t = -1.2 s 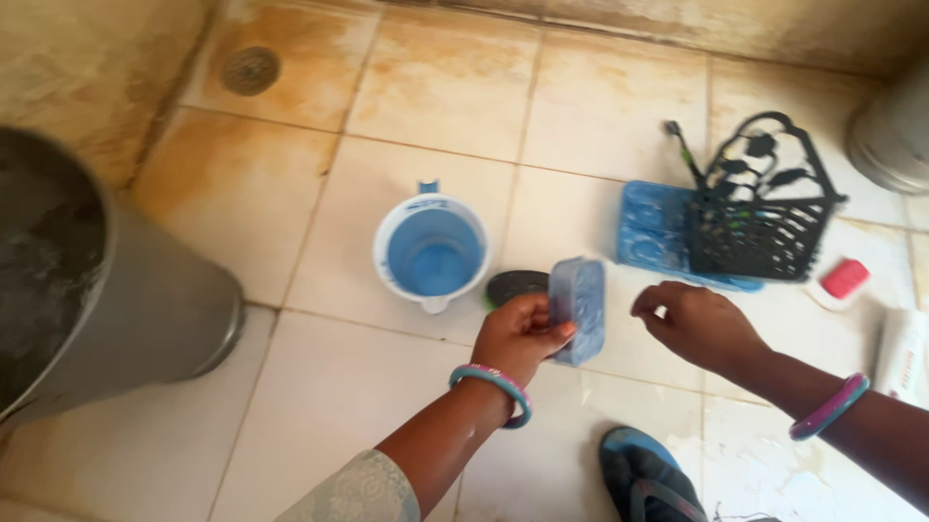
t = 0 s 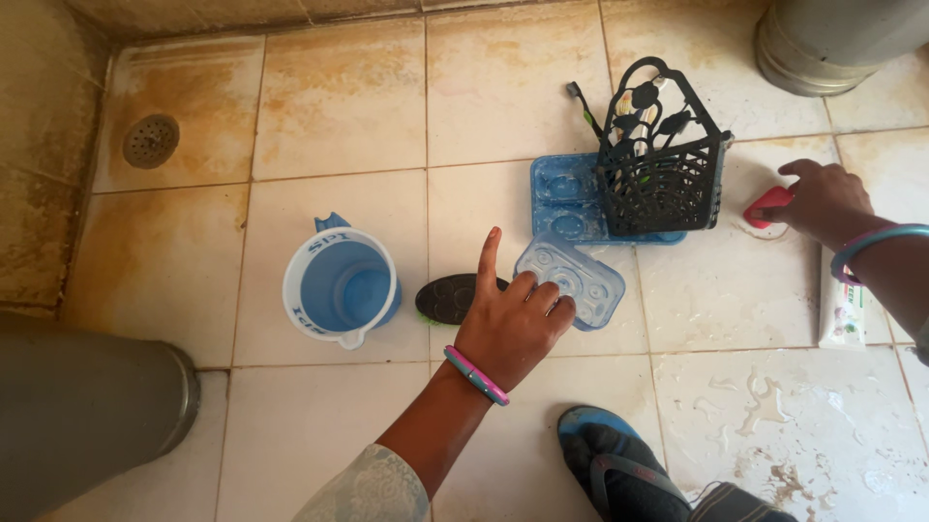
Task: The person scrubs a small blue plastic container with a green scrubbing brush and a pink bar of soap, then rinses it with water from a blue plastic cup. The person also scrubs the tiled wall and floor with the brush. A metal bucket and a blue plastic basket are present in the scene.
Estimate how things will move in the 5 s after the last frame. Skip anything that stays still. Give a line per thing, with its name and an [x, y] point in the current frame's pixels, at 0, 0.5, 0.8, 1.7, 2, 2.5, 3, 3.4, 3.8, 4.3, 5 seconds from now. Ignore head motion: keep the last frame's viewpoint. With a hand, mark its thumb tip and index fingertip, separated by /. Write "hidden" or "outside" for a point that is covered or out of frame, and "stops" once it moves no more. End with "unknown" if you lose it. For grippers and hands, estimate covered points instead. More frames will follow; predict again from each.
small blue plastic soap dish: [570, 283] [550, 281] [541, 286] [404, 386] [384, 406] [374, 405] stops
pink bar of soap: [769, 206] [766, 203] [770, 200] [425, 317] [385, 389] [243, 457] [181, 467] [184, 478] [172, 488] [210, 465] [260, 384]
blue plastic cup with white rim: [344, 284] [344, 284] [344, 284] [344, 284] [344, 284] [344, 284] [305, 240] outside outside outside [139, 283]
left hand: [556, 311]/[560, 306] [538, 310]/[543, 304] [533, 314]/[535, 311] [422, 415]/[424, 408] [409, 448]/[400, 423] [264, 386]/[305, 375] [192, 408]/[242, 374] [203, 413]/[254, 386] [196, 423]/[252, 389] [247, 393]/[279, 382] [320, 345]/[327, 338]
right hand: [758, 216]/[786, 171] [738, 227]/[786, 182] [764, 203]/[783, 190] [460, 291]/[464, 283] [422, 358]/[434, 355] [342, 383]/[308, 349] [276, 219]/[304, 210] outside outside outside [196, 371]/[215, 343]

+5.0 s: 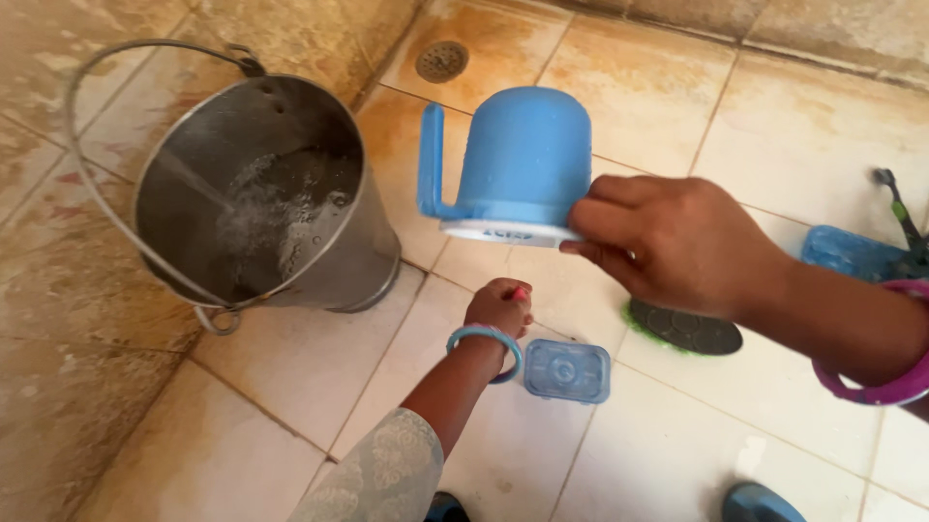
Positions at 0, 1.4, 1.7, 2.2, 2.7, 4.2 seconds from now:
small blue plastic soap dish: [566, 371] [549, 363] [475, 352] [336, 360] [300, 401] [197, 437]
pink bar of soap: [520, 296] [546, 361] [471, 350] [336, 360] [305, 408] [199, 438]
blue plastic cup with white rim: [523, 167] [578, 251] [553, 262] [553, 262] [553, 262] [493, 104]
left hand: [527, 293]/[533, 290] [542, 396]/[543, 332] [481, 383]/[458, 325] [363, 375]/[305, 351] [360, 354]/[325, 339] [304, 230]/[244, 152]
right hand: [570, 252]/[596, 238] [625, 242]/[626, 257] [583, 279]/[571, 306] [424, 356]/[418, 352] [409, 340]/[407, 347] [526, 141]/[535, 122]

